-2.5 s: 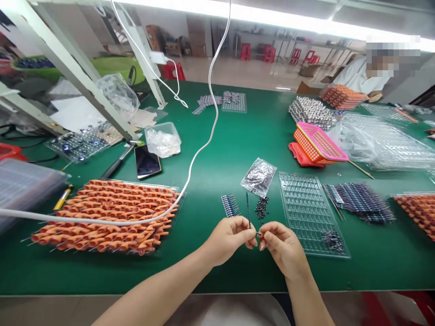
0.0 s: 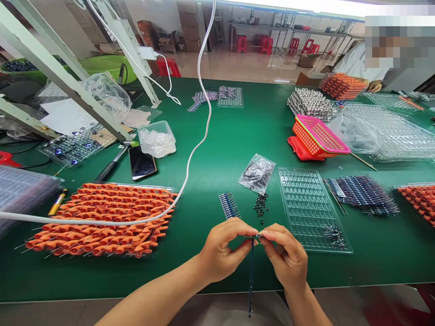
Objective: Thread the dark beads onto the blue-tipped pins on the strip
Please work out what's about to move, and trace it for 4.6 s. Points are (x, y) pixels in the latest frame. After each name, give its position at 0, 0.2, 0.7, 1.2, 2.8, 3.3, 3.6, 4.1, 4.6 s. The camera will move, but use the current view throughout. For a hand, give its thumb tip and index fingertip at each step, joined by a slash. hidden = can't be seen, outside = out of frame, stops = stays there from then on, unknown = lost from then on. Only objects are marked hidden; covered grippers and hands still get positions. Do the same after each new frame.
thin blue strip: (251, 276) (252, 277) (248, 210) (245, 209) (251, 208) (197, 191) (185, 192) (189, 199) (189, 199)
comb-like strip of blue pins: (230, 206) (230, 206) (230, 206) (230, 206) (230, 206) (230, 206) (230, 206) (234, 213) (236, 222)
left hand: (252, 240)/(260, 236) (252, 240)/(260, 235) (257, 234)/(251, 238) (255, 230)/(246, 237) (253, 229)/(248, 225) (198, 203)/(200, 196) (208, 207)/(208, 196) (232, 210)/(228, 197) (228, 207)/(229, 202)
right hand: (263, 241)/(262, 236) (263, 241)/(262, 236) (264, 236)/(257, 235) (262, 237)/(256, 232) (329, 234)/(328, 220) unknown

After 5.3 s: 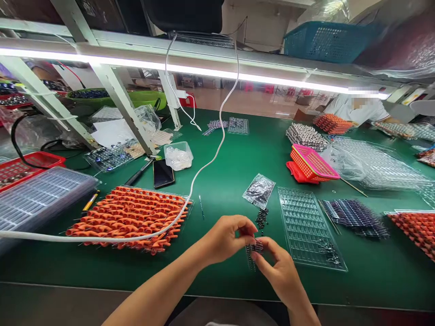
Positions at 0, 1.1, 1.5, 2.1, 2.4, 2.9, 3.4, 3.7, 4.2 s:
comb-like strip of blue pins: (251, 251) (247, 250) (246, 234) (241, 233) stops
left hand: (254, 240)/(256, 236) (255, 238)/(253, 232) (256, 218)/(254, 221) (253, 218)/(250, 222) stops
right hand: (254, 251)/(252, 245) (267, 246)/(265, 240) (283, 234)/(279, 228) (273, 222)/(265, 213) (271, 223)/(260, 213) (276, 227)/(271, 224) (268, 229)/(265, 232) (273, 232)/(268, 231) (274, 235)/(270, 238)

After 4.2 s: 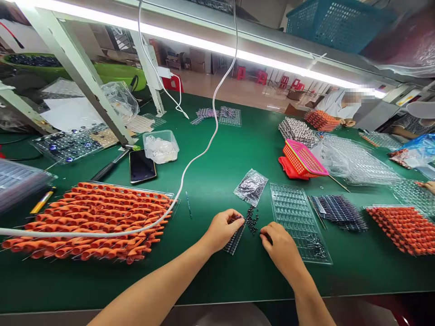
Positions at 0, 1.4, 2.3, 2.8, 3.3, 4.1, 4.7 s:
comb-like strip of blue pins: (235, 238) (250, 236) (249, 236) (250, 237) (248, 236) (244, 240) (243, 239)
left hand: (246, 219)/(244, 222) (252, 232)/(252, 233) (252, 240)/(257, 238) (253, 241)/(259, 239) (253, 241)/(257, 240) (248, 222)/(245, 226) (250, 221)/(245, 225)
right hand: (265, 233)/(262, 236) (263, 232)/(264, 228) (265, 232)/(265, 229) (265, 232)/(265, 229) (264, 231)/(264, 230) (262, 230)/(261, 225) (259, 230)/(259, 227)

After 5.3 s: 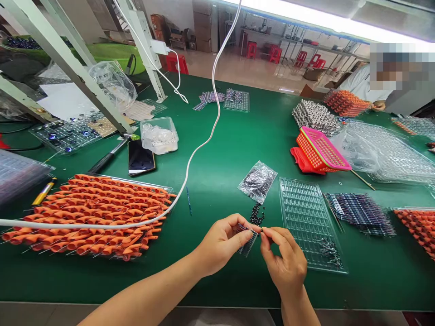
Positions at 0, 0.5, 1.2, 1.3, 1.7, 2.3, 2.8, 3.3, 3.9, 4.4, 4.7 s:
comb-like strip of blue pins: (247, 242) (248, 239) (250, 240) (250, 240) (245, 244) (246, 244) (249, 244) (248, 242) (235, 226) stops
left hand: (256, 231)/(253, 232) (255, 235)/(256, 237) (257, 236)/(254, 238) (257, 235)/(254, 238) (256, 230)/(250, 231) (257, 230)/(251, 233) (256, 247)/(259, 250) (257, 246)/(259, 248) (244, 211)/(241, 215) (246, 213)/(242, 217) (246, 214)/(242, 217)
right hand: (266, 235)/(264, 231) (266, 235)/(265, 233) (267, 234)/(264, 230) (267, 234)/(265, 229) (266, 235)/(264, 231) (268, 233)/(265, 230) (266, 232)/(264, 230) (267, 234)/(265, 231) (260, 242)/(255, 244) (268, 253)/(261, 245) (270, 254)/(264, 246)

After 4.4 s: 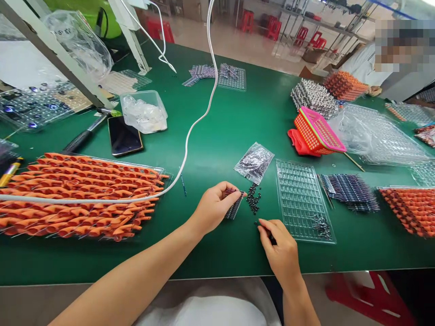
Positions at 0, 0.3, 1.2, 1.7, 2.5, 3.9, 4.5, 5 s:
comb-like strip of blue pins: (233, 205) (234, 205) (234, 205) (234, 205) (234, 208) (250, 227) (255, 228) (254, 230)
dark bead: (256, 223) (256, 223) (256, 223) (256, 223) hidden (265, 214) (270, 215) (270, 216)
left hand: (244, 191)/(239, 196) (244, 192)/(239, 196) (244, 192)/(239, 196) (244, 191)/(239, 196) (244, 193)/(240, 198) (257, 228)/(259, 230) (260, 223)/(258, 225) (259, 234)/(266, 233)
right hand: (264, 229)/(257, 222) (266, 230)/(261, 223) (262, 231)/(256, 226) (265, 232)/(261, 225) (259, 227)/(254, 224) (270, 220)/(268, 216) (270, 222)/(272, 220) (271, 222)/(273, 221)

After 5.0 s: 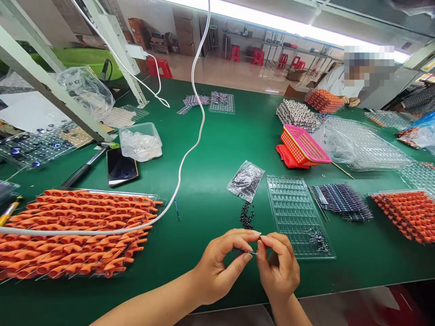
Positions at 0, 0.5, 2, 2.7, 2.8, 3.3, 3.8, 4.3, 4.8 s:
comb-like strip of blue pins: (243, 253) (242, 252) (238, 248) (233, 251) (235, 251) (238, 244) (237, 243) (238, 244) (240, 239)
dark bead: (260, 235) (260, 236) (255, 235) (251, 234) (252, 234) (251, 233) (250, 233) (252, 235) (253, 239)
left hand: (248, 257)/(254, 256) (249, 255)/(254, 256) (247, 238)/(243, 240) (243, 231)/(238, 234) (244, 233)/(239, 236) (247, 238)/(244, 241) (245, 237)/(243, 240) (246, 238)/(244, 241) (248, 239)/(249, 241)
right hand: (261, 243)/(262, 241) (261, 242)/(262, 240) (256, 239)/(257, 238) (255, 238)/(253, 235) (255, 238)/(254, 236) (255, 238)/(253, 235) (254, 240)/(251, 234) (256, 239)/(253, 236) (257, 244)/(255, 243)

